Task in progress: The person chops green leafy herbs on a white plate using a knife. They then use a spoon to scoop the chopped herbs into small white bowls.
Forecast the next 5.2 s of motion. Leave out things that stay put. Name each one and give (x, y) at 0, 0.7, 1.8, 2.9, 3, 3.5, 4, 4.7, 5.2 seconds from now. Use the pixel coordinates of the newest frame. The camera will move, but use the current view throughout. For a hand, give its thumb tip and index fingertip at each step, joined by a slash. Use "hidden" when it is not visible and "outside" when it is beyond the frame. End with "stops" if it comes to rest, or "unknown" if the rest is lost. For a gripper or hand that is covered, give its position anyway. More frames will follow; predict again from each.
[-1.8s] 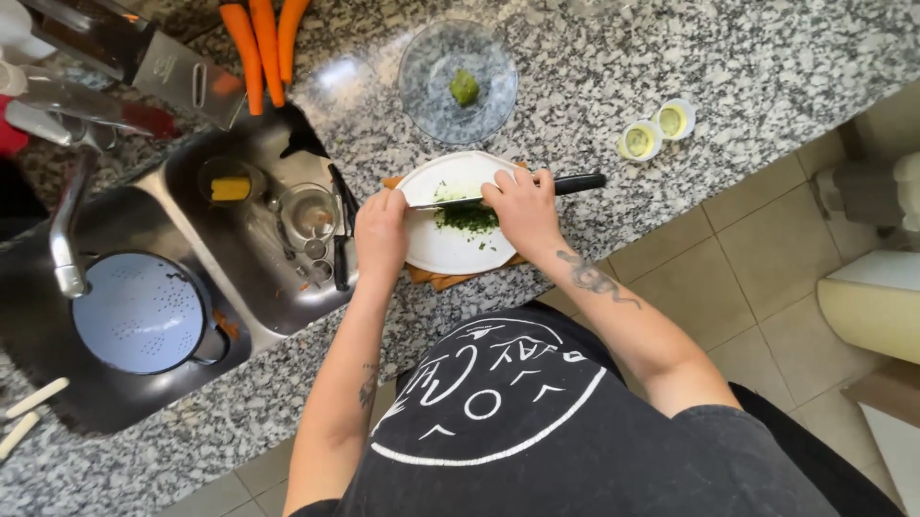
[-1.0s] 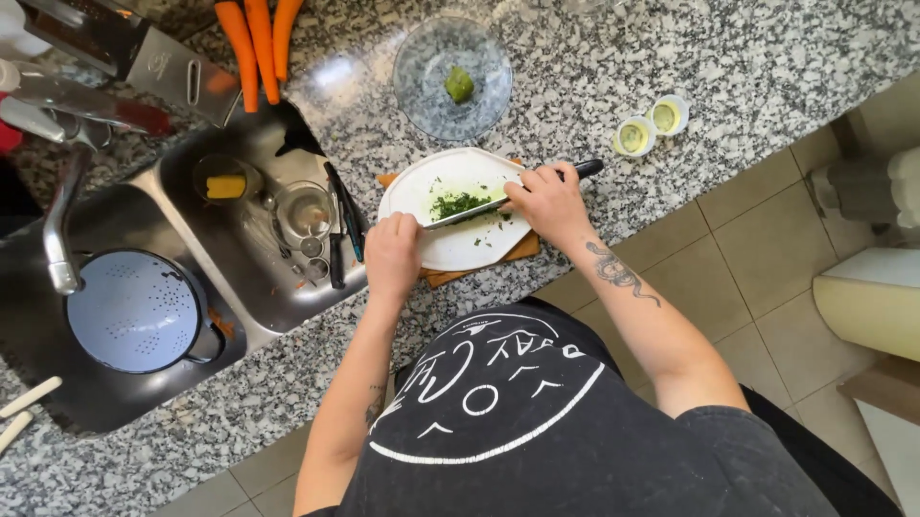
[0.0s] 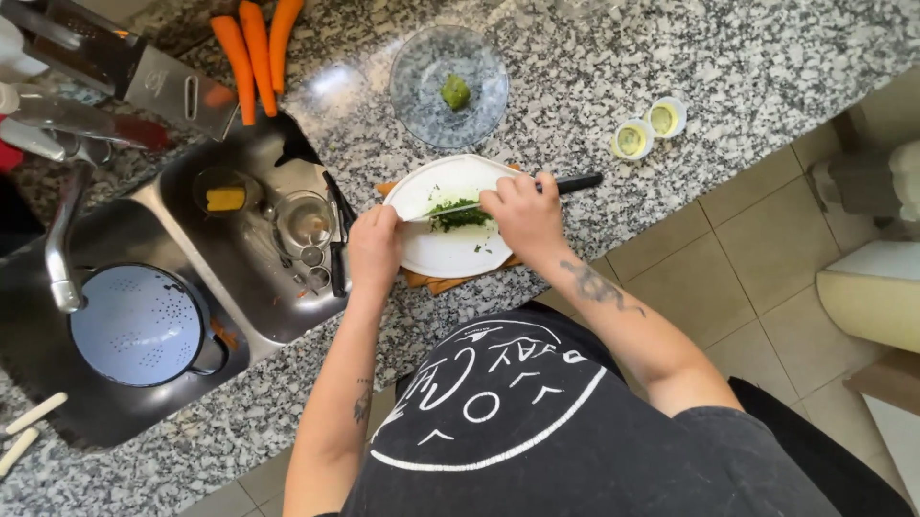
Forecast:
left hand: (397, 220)/(395, 228) (402, 201)/(393, 211) (396, 229)/(388, 235) (390, 207)/(385, 217) (393, 203)/(389, 211) (398, 207)/(390, 210) (421, 227)/(404, 233) (421, 217)/(403, 222) (413, 211)/(395, 218)

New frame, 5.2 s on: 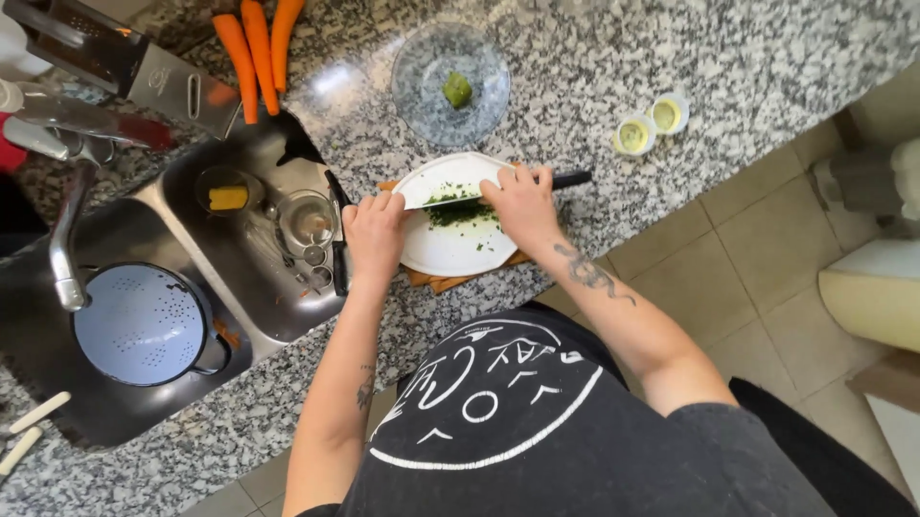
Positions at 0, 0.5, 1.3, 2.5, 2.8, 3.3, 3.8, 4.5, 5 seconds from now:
black-handled chef's knife: (492, 195) (487, 195) (496, 205) (494, 211) (494, 229) (497, 230) (548, 224) (536, 231) (505, 247)
left hand: (415, 209)/(397, 216) (411, 211)/(391, 213) (416, 219)/(403, 229) (387, 238)/(390, 250) (409, 251)/(415, 230) (480, 251)/(499, 211) (476, 248)/(488, 203) (464, 269)/(481, 217) (467, 270)/(504, 237)
right hand: (481, 194)/(491, 194) (480, 191)/(489, 192) (489, 204)/(496, 203) (498, 221)/(502, 195) (514, 239)/(523, 216) (520, 248)/(535, 228) (569, 245)/(589, 224) (575, 245)/(568, 261) (538, 253)/(534, 278)

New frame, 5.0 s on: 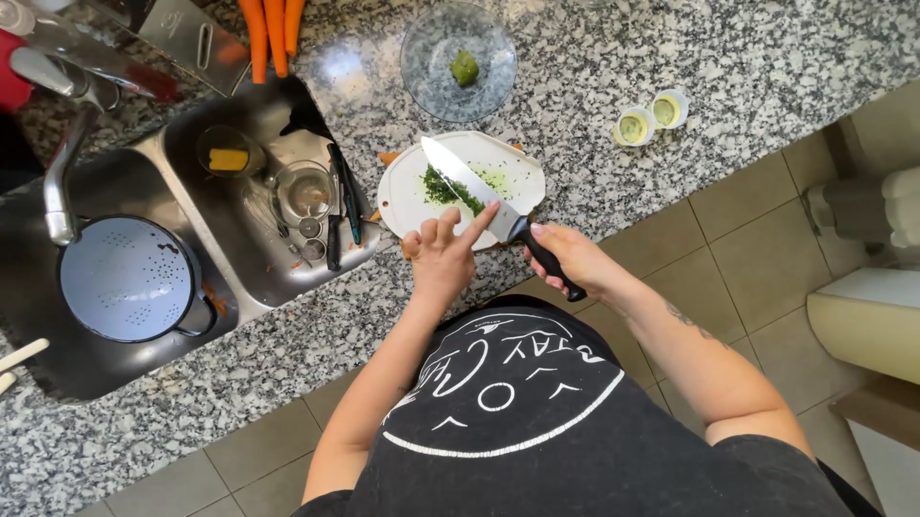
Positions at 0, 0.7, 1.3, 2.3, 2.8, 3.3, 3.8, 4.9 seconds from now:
black-handled chef's knife: (499, 215) (557, 244) (551, 225) (565, 200) (492, 162) (495, 197) (495, 185) (471, 167)
chopped green herbs: (448, 188) (448, 188) (448, 188) (467, 179) (456, 180) stops
left hand: (460, 241)/(498, 207) (452, 214)/(482, 165) (464, 237)/(469, 169) (458, 198)/(445, 168) (409, 175)/(400, 147) (413, 196)/(407, 200) (405, 180)/(398, 186) (390, 186)/(381, 187)
right hand: (531, 223)/(525, 250) (599, 254)/(589, 283) (584, 260)/(594, 236) (611, 239)/(610, 216) (515, 168)/(503, 157) (504, 201)/(504, 189) (493, 180)/(496, 186) (464, 168)/(475, 168)

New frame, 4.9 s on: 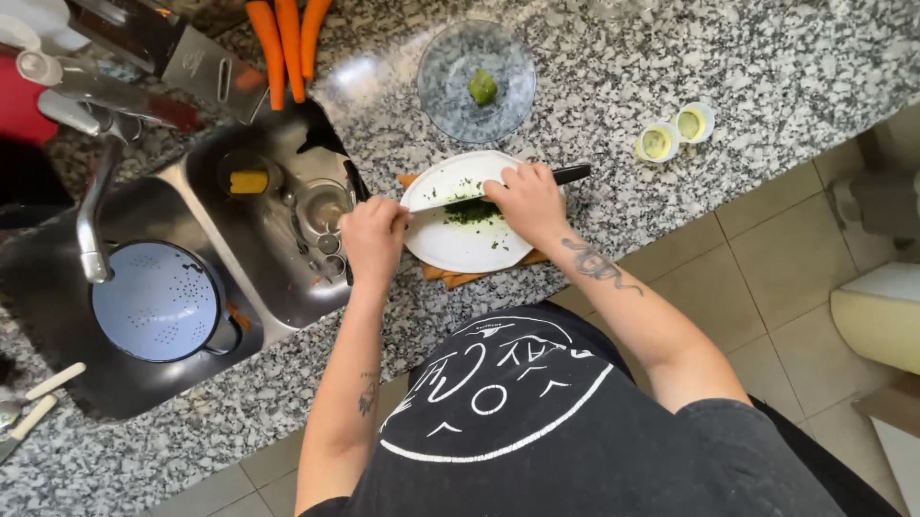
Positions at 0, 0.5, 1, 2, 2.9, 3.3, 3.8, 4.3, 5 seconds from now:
black-handled chef's knife: (492, 192) (522, 215) (519, 205) (524, 200) (514, 208) (520, 203) (524, 195) (500, 196) (525, 215)
left hand: (411, 213)/(402, 216) (434, 229)/(424, 232) (429, 217)/(421, 222) (434, 200)/(422, 203) (431, 217)/(422, 223) (425, 211)/(420, 216) (428, 204)/(422, 211) (405, 203)/(404, 209) (430, 232)/(427, 239)
right hand: (484, 192)/(495, 192) (514, 206)/(519, 213) (511, 197)/(515, 204) (516, 195)/(524, 200) (511, 201)/(517, 204) (502, 195)/(516, 202) (514, 185)/(520, 194) (492, 186)/(502, 188) (511, 211)/(520, 218)

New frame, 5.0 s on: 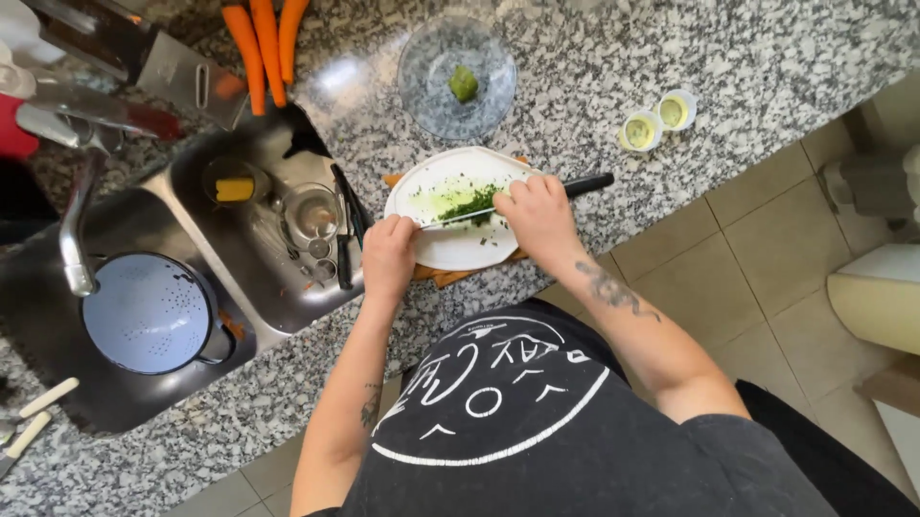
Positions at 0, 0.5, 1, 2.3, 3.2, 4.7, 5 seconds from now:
black-handled chef's knife: (510, 205) (507, 196) (505, 192) (504, 189) (494, 223) (531, 267) (553, 287)
left hand: (417, 228)/(414, 234) (414, 218)/(411, 221) (411, 207)/(405, 215) (410, 208)/(407, 216) (449, 240)/(478, 219) (480, 276)/(532, 250) (468, 247)/(520, 214)
right hand: (496, 202)/(506, 209) (497, 193)/(508, 196) (493, 189)/(503, 191) (494, 185)/(506, 188) (525, 243)/(537, 218) (563, 280)/(546, 309) (585, 298)/(571, 330)

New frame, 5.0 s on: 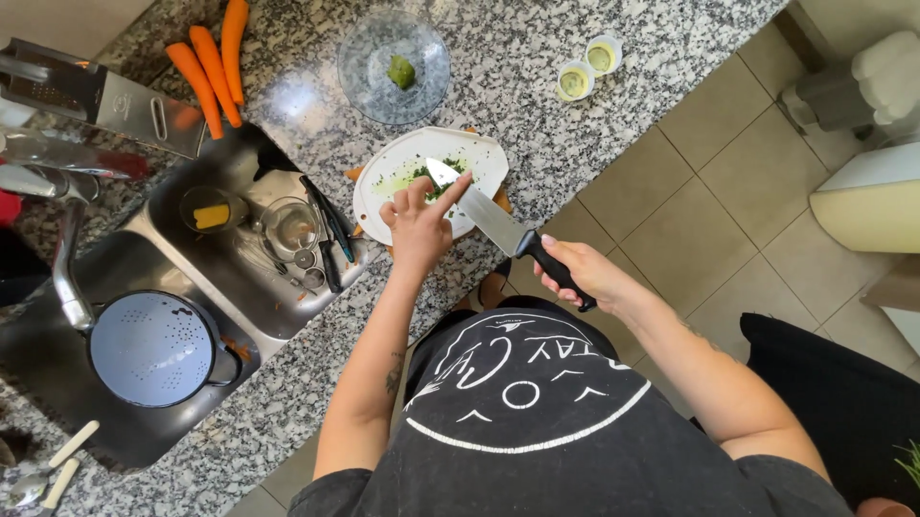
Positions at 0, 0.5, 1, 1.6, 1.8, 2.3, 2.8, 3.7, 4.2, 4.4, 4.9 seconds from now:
black-handled chef's knife: (509, 233) (538, 231) (514, 211) (570, 192) (571, 186) (516, 131) (487, 168) stops
left hand: (432, 220)/(469, 177) (437, 210)/(421, 143) (429, 244)/(424, 183) (420, 187)/(429, 180) (429, 182)/(421, 181) (409, 201)/(409, 205) (299, 289)/(289, 287) (131, 497)/(84, 457) outside outside outside
right hand: (542, 237)/(537, 271) (571, 256)/(575, 244) (543, 239)/(556, 218) (601, 234)/(614, 210) (592, 223)/(607, 202) (538, 172)/(552, 152) (423, 233)/(421, 219) (263, 368)/(197, 337) outside outside outside

